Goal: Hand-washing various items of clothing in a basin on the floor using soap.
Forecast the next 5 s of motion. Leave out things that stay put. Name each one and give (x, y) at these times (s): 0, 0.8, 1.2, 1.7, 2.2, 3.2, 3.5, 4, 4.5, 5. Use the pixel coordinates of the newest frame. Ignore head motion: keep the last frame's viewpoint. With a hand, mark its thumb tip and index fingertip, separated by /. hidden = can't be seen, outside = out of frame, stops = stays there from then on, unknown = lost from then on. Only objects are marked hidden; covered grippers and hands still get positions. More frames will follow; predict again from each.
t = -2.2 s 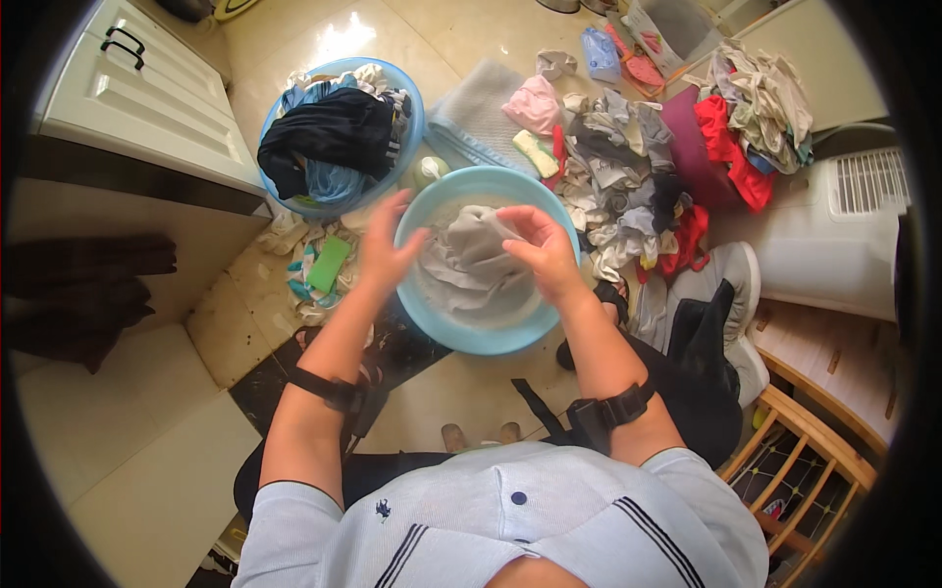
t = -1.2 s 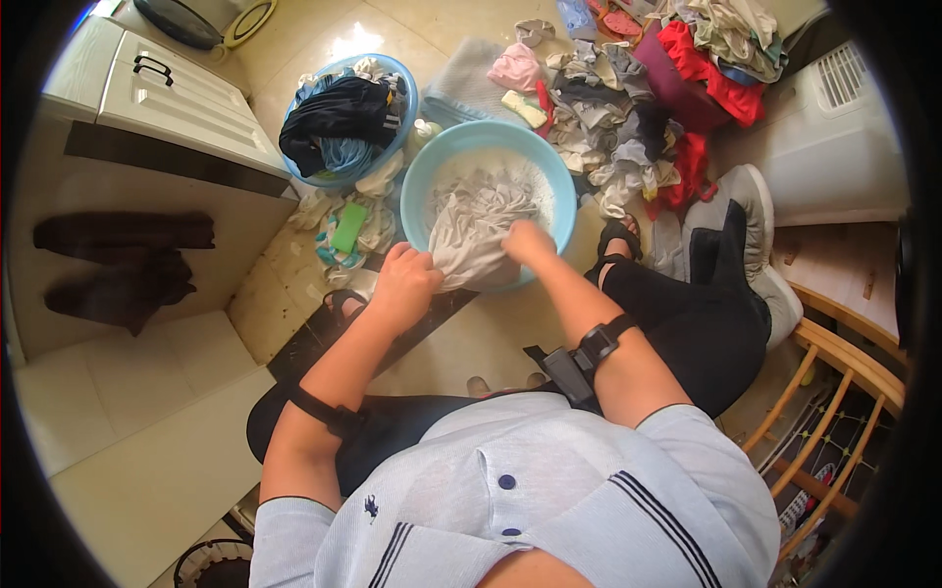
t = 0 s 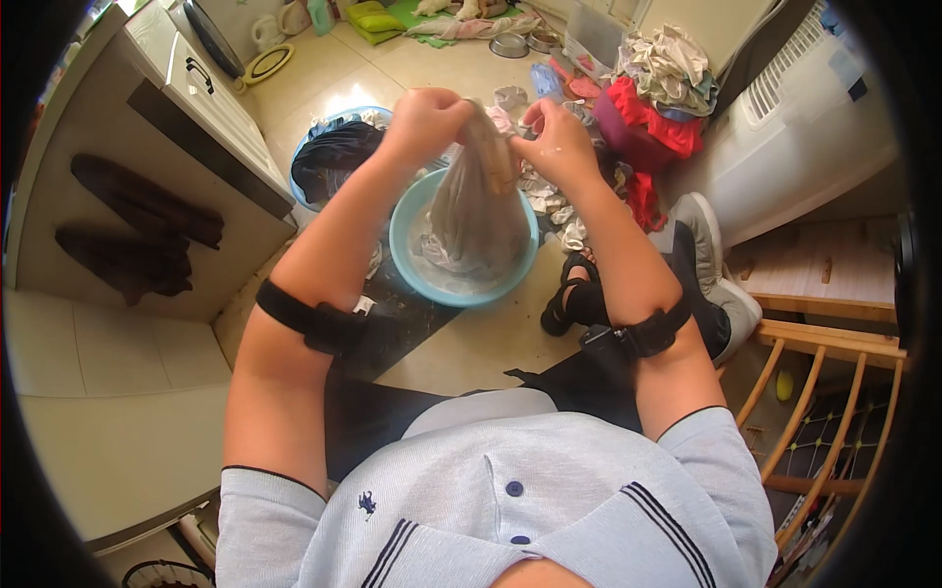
light grey garment: (475, 206) (514, 195) (472, 218) (468, 225) (491, 206) (463, 82) (476, 103) (472, 229) (472, 248) (476, 271)
left hand: (466, 111)/(468, 120) (480, 222)/(492, 192) (428, 175)/(438, 160) (461, 204)/(460, 167) (403, 209)/(414, 193) outside outside (445, 241)/(461, 219) (457, 270)/(466, 236) (445, 282)/(443, 287)
right hand: (517, 144)/(527, 127) (523, 137)/(502, 142) (537, 211)/(528, 169) (489, 171)/(478, 161) (546, 136)/(532, 130) outside outside (494, 251)/(491, 235) (479, 271)/(472, 241) (494, 302)/(489, 301)

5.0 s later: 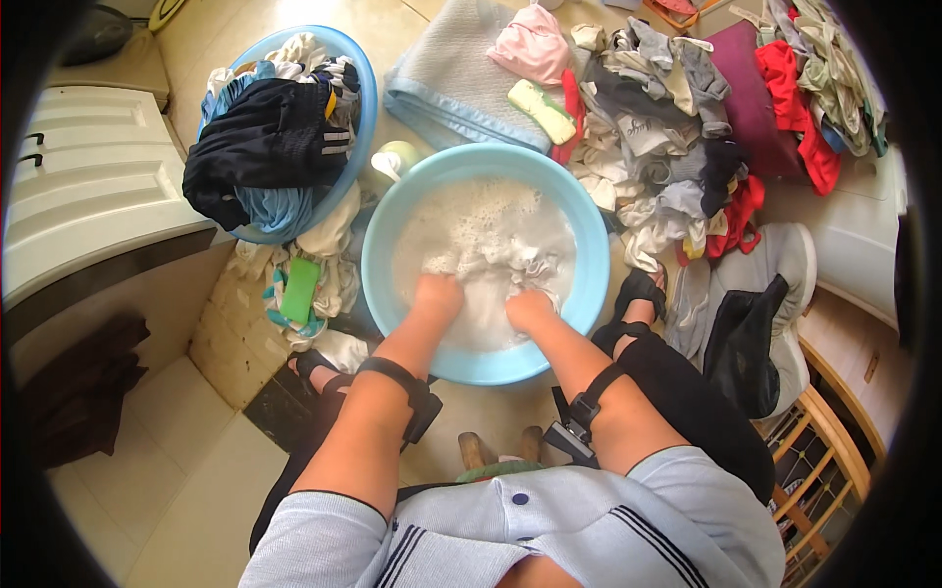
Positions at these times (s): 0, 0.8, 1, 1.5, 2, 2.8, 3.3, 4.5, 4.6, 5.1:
light grey garment: (493, 268) (493, 259) (490, 256) (453, 286) (458, 248) (500, 250) (487, 258) (499, 245) (482, 240) (486, 262)
left hand: (451, 293)/(448, 293) (462, 221)/(460, 191) (468, 247)/(444, 230) (479, 326)/(480, 329) (368, 224)/(386, 226) (357, 225)/(375, 250) (456, 263)/(446, 223) (466, 241)/(446, 215) (495, 254)/(476, 232) (519, 269)/(522, 273)
right hand: (518, 315)/(510, 306) (533, 232)/(516, 231) (505, 250)/(495, 249) (478, 261)/(453, 251) (531, 230)/(526, 237) (614, 198)/(588, 212) (516, 276)/(530, 228) (547, 237)/(549, 225) (519, 249)/(527, 217) (518, 254)/(512, 226)

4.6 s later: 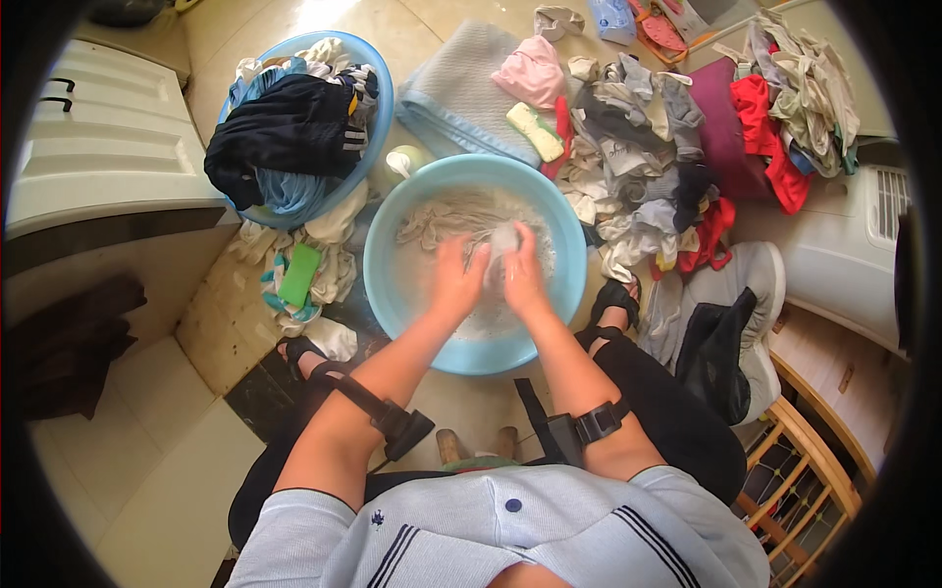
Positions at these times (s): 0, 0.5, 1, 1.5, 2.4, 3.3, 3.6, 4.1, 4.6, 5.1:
light grey garment: (474, 238) (477, 258) (505, 266) (492, 273) (504, 310) (473, 260) (512, 306) (514, 264) (513, 263) (532, 269)
green soap bar: (300, 275) (300, 275) (300, 275) (305, 266) (491, 258) (520, 262) (502, 254) (542, 256) (553, 263) (516, 229)
left hand: (485, 252)/(469, 231) (507, 261)/(509, 267) (447, 253)/(449, 242) (308, 284)/(287, 256) (498, 272)/(468, 232) (540, 271)/(508, 228) (519, 249)/(482, 212) (456, 282)/(464, 280) (466, 243)/(494, 245) (535, 289)/(548, 235)
right hand: (507, 249)/(516, 222) (505, 255)/(501, 231) (556, 223)/(494, 221) (536, 238)/(489, 235) (479, 250)/(455, 244) (516, 234)/(473, 224) (524, 235)/(472, 229) (594, 207)/(519, 191) (594, 227)/(542, 213) (536, 229)/(490, 214)

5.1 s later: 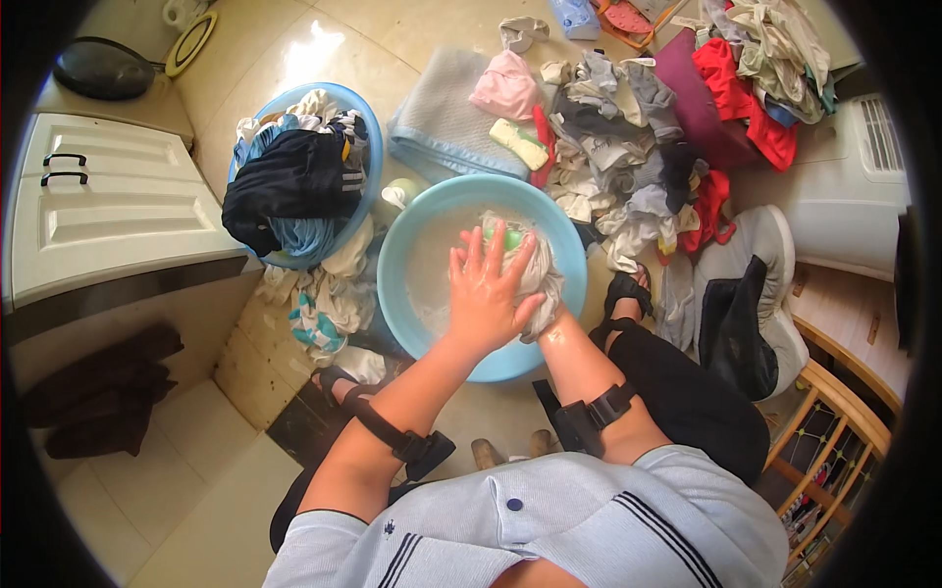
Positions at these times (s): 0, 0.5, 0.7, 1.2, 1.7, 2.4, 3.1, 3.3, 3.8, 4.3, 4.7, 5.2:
light grey garment: (530, 275) (506, 269) (504, 283) (504, 281) (504, 262) (510, 287) (498, 295) (498, 266) (485, 268) (521, 259) (518, 256) (507, 259)
green soap bar: (506, 240) hidden hidden hidden hidden (500, 306) (492, 318) (502, 303) (528, 262) (583, 232) (596, 223) (525, 295)
left hand: (535, 292)/(537, 240) (502, 269)/(480, 230) (495, 240)/(476, 214) (489, 236)/(486, 231) (514, 261)/(507, 252) (502, 228)/(482, 203) (476, 229)/(484, 233) (517, 260)/(494, 231) (445, 233)/(453, 223) (452, 306)/(448, 293) (437, 295)/(441, 293) (514, 259)/(517, 230)
right hand: (530, 236)/(485, 230) (506, 235)/(473, 233) (509, 240)/(481, 235) (508, 251)/(490, 255) (521, 238)/(509, 218) (512, 234)/(472, 230) (499, 251)/(474, 237) (511, 245)/(479, 234) (539, 237)/(509, 217) (598, 208)/(559, 179) (616, 201)/(579, 171) (526, 241)/(500, 241)

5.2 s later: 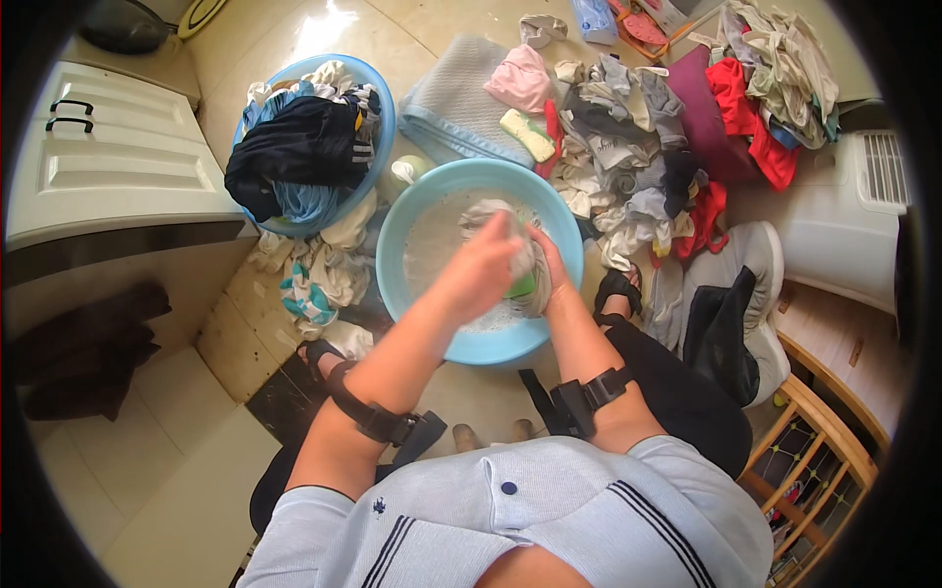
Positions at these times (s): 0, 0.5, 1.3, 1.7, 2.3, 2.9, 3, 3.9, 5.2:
light grey garment: (508, 243) (509, 264) (506, 279) (509, 298) (487, 296) (501, 290) (489, 284) (531, 287) (475, 265)
green soap bar: (521, 281) hidden hidden (500, 360) (534, 298) hidden hidden (526, 354) (484, 341)
left hand: (518, 241)/(521, 215) (536, 259)/(524, 209) (554, 322)/(550, 314) (533, 292)/(491, 241) (423, 257)/(466, 245) (515, 283)/(486, 233) (487, 265)/(469, 218) (540, 311)/(526, 273) (469, 250)/(462, 237)
right hand: (527, 228)/(501, 226) (514, 224)/(474, 220) (542, 243)/(505, 258) (538, 265)/(489, 260) (567, 264)/(534, 248) (509, 290)/(477, 282) (504, 300)/(475, 288) (543, 277)/(511, 273) (489, 287)/(450, 278)

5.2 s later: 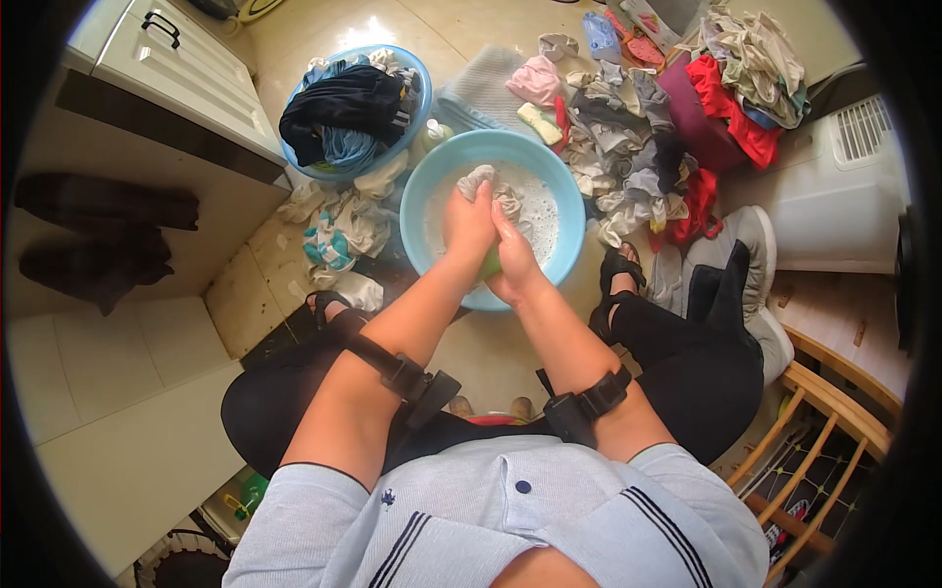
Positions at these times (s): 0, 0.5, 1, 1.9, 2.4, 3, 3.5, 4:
light grey garment: (489, 194) (476, 212) (498, 187) (501, 215) (477, 198) (489, 199) (486, 198) (510, 189)
green soap bar: (492, 260) (510, 225) (496, 218) (466, 205) (415, 171) (429, 202) (438, 206) (528, 166)
left hand: (484, 183)/(479, 179) (461, 169)/(478, 170) (510, 198)/(488, 172) (465, 177)/(506, 173) (403, 146)/(450, 126) (430, 166)/(453, 157) (440, 168)/(466, 163) (526, 215)/(511, 177)
right hand: (500, 203)/(466, 202) (536, 192)/(497, 189) (533, 180)/(500, 168) (539, 166)/(513, 173) (522, 227)/(519, 225) (531, 199)/(516, 155) (515, 171)/(510, 155) (539, 167)/(493, 163)

